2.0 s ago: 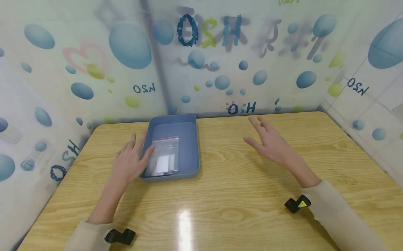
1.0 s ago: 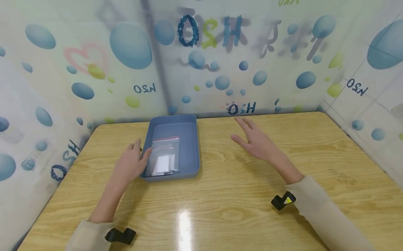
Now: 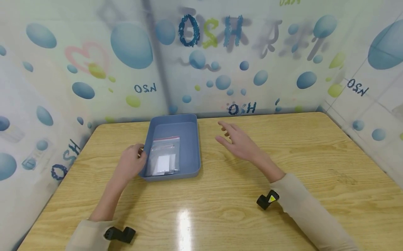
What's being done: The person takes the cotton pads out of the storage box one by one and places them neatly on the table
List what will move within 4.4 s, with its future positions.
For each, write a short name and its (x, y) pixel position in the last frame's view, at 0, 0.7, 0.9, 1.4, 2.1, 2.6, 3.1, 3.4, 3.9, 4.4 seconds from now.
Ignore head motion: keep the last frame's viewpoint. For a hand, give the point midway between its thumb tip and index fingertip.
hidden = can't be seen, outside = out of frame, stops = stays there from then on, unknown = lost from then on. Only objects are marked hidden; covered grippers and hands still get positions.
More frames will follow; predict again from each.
right hand: (213, 129) (201, 133) (196, 136) (186, 142) (173, 150) (172, 151) (168, 153) stops

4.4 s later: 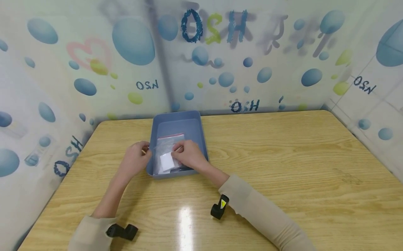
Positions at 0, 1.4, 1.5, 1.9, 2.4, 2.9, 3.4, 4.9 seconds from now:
clear zip bag with white cotton pad: (165, 155) (170, 146) (173, 145) (176, 141) (180, 136) (187, 129) (197, 123) (218, 125)
right hand: (168, 153) (175, 145) (177, 144) (181, 140) (185, 135) (193, 128) (202, 122) (221, 121)

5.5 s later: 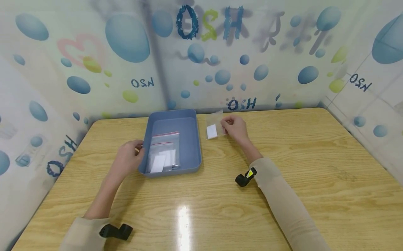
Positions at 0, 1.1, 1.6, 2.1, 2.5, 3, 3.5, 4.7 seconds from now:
right hand: (219, 122) (221, 124) (222, 119) (213, 117) (203, 120) (193, 125) (183, 133) (171, 146)

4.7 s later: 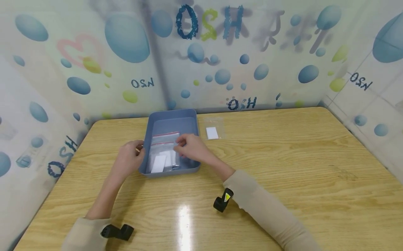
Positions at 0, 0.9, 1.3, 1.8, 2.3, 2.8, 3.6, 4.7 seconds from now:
red-striped zip bag with white cotton pad: (161, 158) (161, 157) (159, 155) (160, 155) (159, 153) (160, 149) (167, 134) (185, 115)
right hand: (171, 146) (166, 149) (163, 150) (161, 150) (162, 150) (163, 146) (173, 132) (191, 113)

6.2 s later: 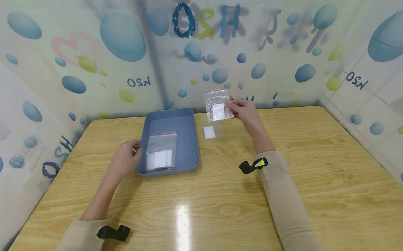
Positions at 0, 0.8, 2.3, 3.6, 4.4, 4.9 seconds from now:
red-striped zip bag with white cotton pad: (219, 105) (232, 111) (233, 126) stops
right hand: (225, 103) (237, 110) (239, 123) (240, 118) (230, 114) (221, 113)

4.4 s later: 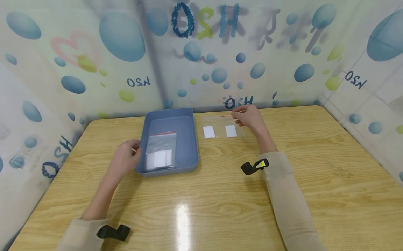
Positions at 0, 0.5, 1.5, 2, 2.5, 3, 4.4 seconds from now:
right hand: (229, 113) (220, 113) (200, 116) (190, 123) (180, 134) (174, 138) (170, 142)

